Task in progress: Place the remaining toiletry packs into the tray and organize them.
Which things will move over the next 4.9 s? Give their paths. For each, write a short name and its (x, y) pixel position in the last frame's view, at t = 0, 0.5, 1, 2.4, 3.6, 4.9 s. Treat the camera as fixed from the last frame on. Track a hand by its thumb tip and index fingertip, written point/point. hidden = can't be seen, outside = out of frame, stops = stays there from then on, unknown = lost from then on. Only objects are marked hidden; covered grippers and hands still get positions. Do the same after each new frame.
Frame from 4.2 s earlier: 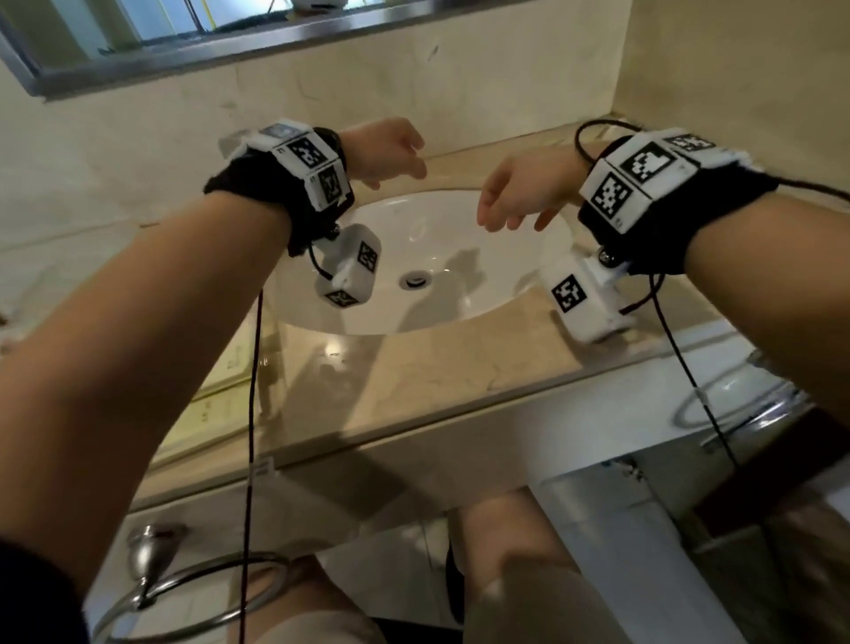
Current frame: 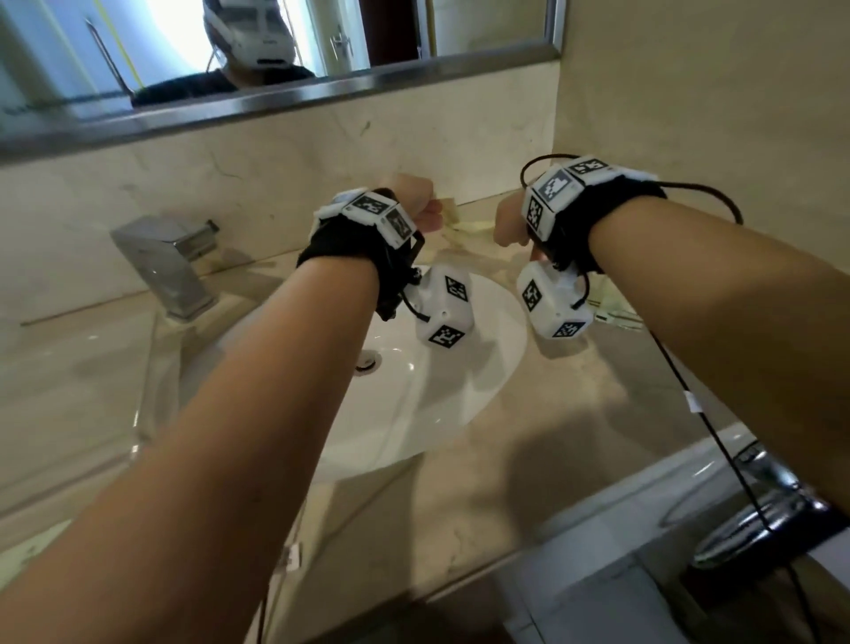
long yellow toiletry pack: hidden (323, 188) (129, 218) outside outside outside
small yellow toiletry pack: hidden hidden (244, 209) (5, 313) outside (117, 360)

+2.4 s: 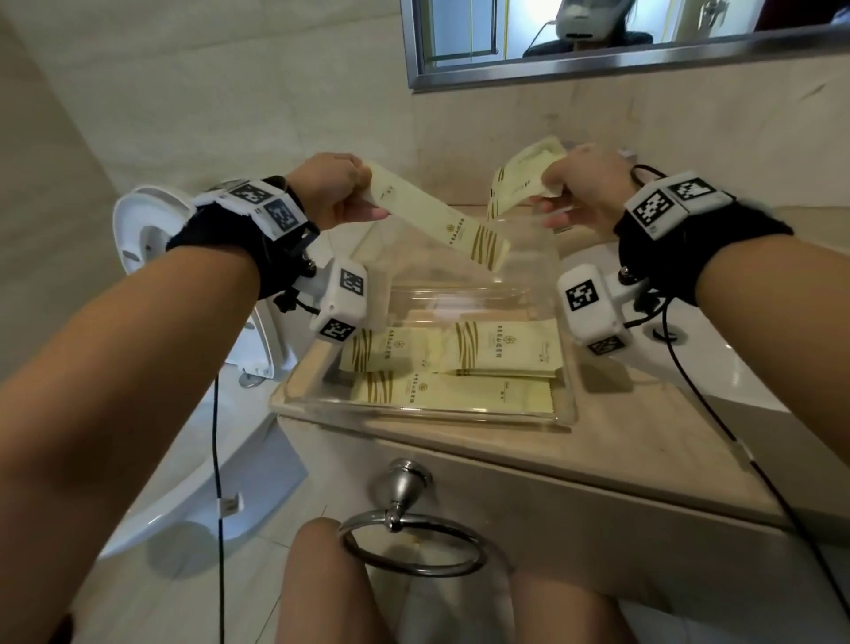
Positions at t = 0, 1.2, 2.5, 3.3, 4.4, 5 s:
long yellow toiletry pack: (436, 219) (461, 221) (464, 295) (455, 316) stops
small yellow toiletry pack: (523, 177) (487, 219) (583, 230) (545, 210) (492, 221) (487, 224)
left hand: (367, 177)/(377, 177) (500, 104)/(514, 100) (420, 265)/(436, 270) (403, 317)/(411, 297) (416, 304)/(422, 312) (421, 288)/(426, 303)
right hand: (551, 187)/(544, 169) (479, 170)/(494, 183) (585, 185)/(575, 183) (556, 166)/(528, 168) (523, 181)/(500, 186) (534, 204)/(519, 195)

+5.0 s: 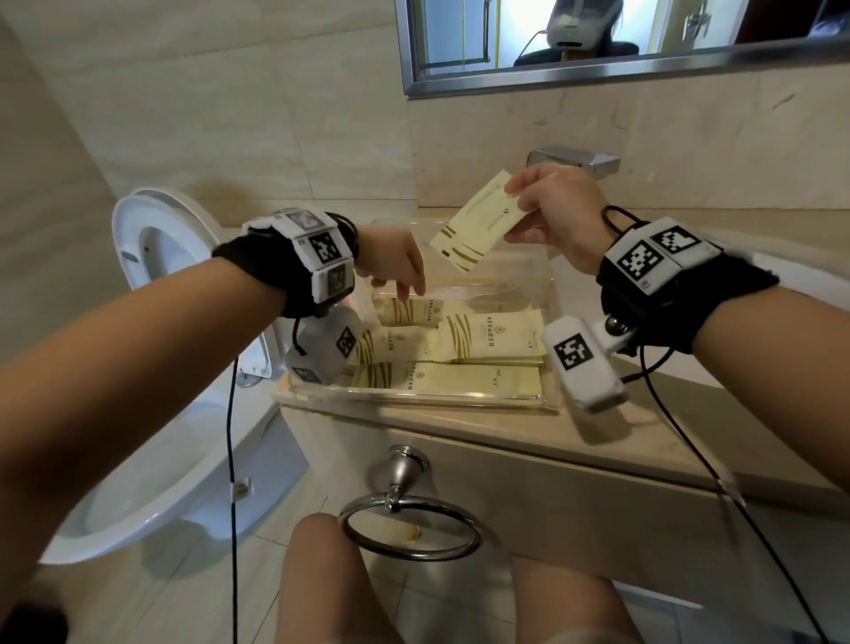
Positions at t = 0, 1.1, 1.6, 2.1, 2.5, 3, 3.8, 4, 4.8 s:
small yellow toiletry pack: (479, 222) (488, 238) (445, 253) (427, 297) (399, 325) (375, 331) (370, 335) (373, 342) (378, 344)
clear packet with pink item: hidden hidden hidden hidden (352, 303) (353, 293) (356, 287) (362, 285) (367, 268)
left hand: (417, 283)/(422, 297) (456, 246)/(464, 255) (410, 237)/(418, 240) (386, 278)/(399, 281) (355, 300)/(367, 300) (348, 300)/(347, 269) (332, 329)/(365, 254) (334, 320)/(367, 245) (371, 337)/(364, 317)
right hand: (523, 203)/(508, 195) (517, 204)/(517, 206) (487, 235)/(483, 224) (465, 281)/(456, 274) (437, 303)/(429, 295) (381, 354)/(392, 327) (378, 370)/(386, 342) (392, 368)/(387, 343) (397, 368)/(394, 339)

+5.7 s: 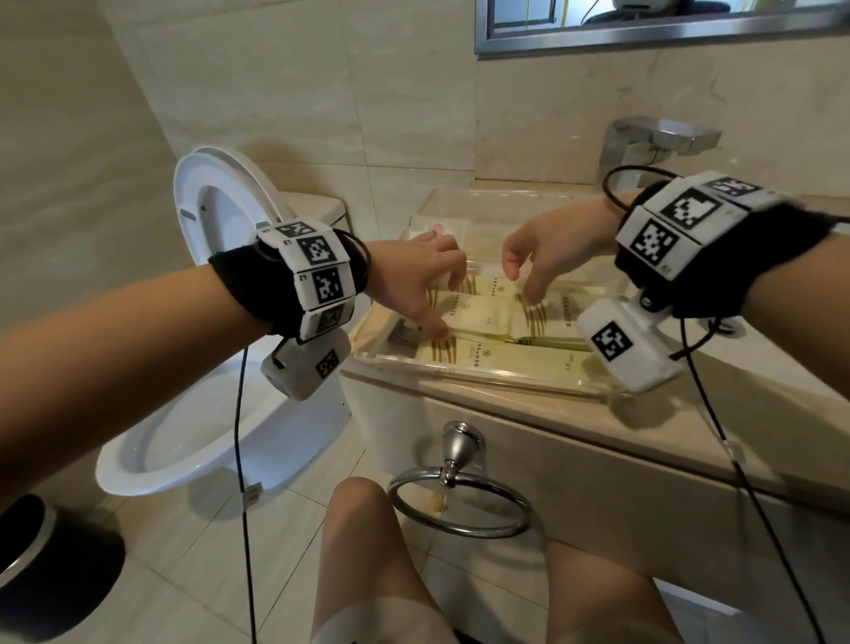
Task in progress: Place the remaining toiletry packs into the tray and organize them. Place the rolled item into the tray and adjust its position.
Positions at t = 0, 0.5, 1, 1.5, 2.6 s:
small yellow toiletry pack: (470, 313) (479, 316) (477, 313) (478, 313) (571, 316)
left hand: (451, 338)/(454, 290) (473, 343)/(478, 293) (470, 338)/(472, 305) (474, 342)/(478, 304) outside
right hand: (518, 303)/(510, 283) (545, 349)/(546, 311) (549, 347)/(550, 312) (548, 350)/(550, 315) outside

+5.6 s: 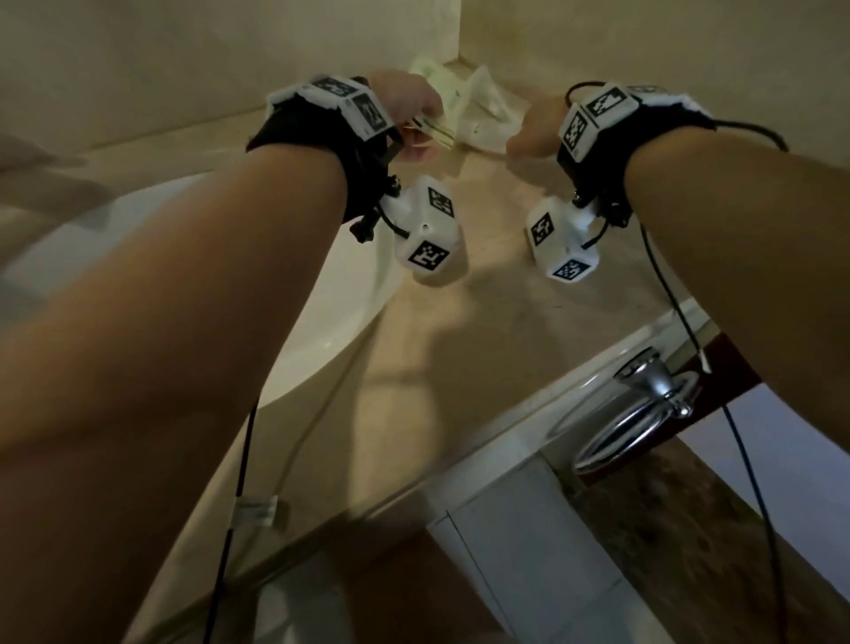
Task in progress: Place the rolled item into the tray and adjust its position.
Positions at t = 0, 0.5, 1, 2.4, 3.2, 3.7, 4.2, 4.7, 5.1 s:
small yellow toiletry pack: hidden hidden (361, 71) hidden hidden hidden outside hidden hidden
long flat white packet: (489, 133) (475, 131) (461, 130) hidden hidden hidden hidden hidden hidden
twisted white packet: (491, 98) (479, 103) (460, 110) outside hidden hidden hidden hidden hidden

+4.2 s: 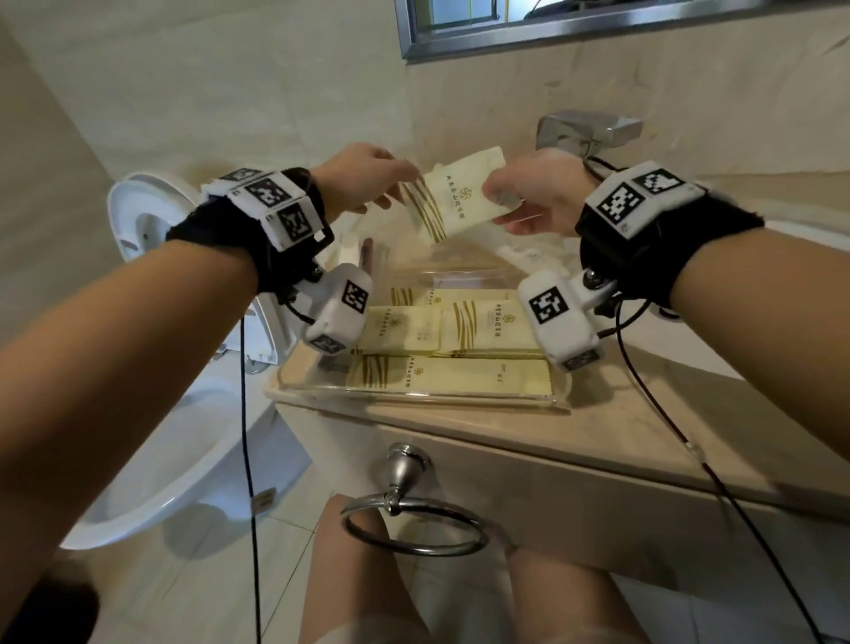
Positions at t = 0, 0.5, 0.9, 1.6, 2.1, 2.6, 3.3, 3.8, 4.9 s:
small yellow toiletry pack: (460, 194) (434, 227) (419, 273) (389, 323) (408, 323) stops
long flat white packet: (511, 248) (511, 248) (511, 248) (511, 248) (511, 248) (501, 242) (501, 225) (484, 274) (456, 332)
left hand: (418, 169)/(417, 184) (389, 220)/(396, 224) (376, 261)/(381, 266) (355, 293)/(349, 290) (391, 230)/(392, 235) (443, 206)/(436, 186) (443, 179)/(417, 193) (485, 246)/(489, 259) (387, 323)/(396, 309)
right hand: (488, 197)/(491, 192) (478, 231)/(474, 225) (466, 265)/(472, 272) (439, 317)/(443, 311) (495, 249)/(508, 241) (510, 266)/(531, 254) (512, 230)/(519, 237) (486, 289)/(483, 291) (565, 281)/(559, 288)

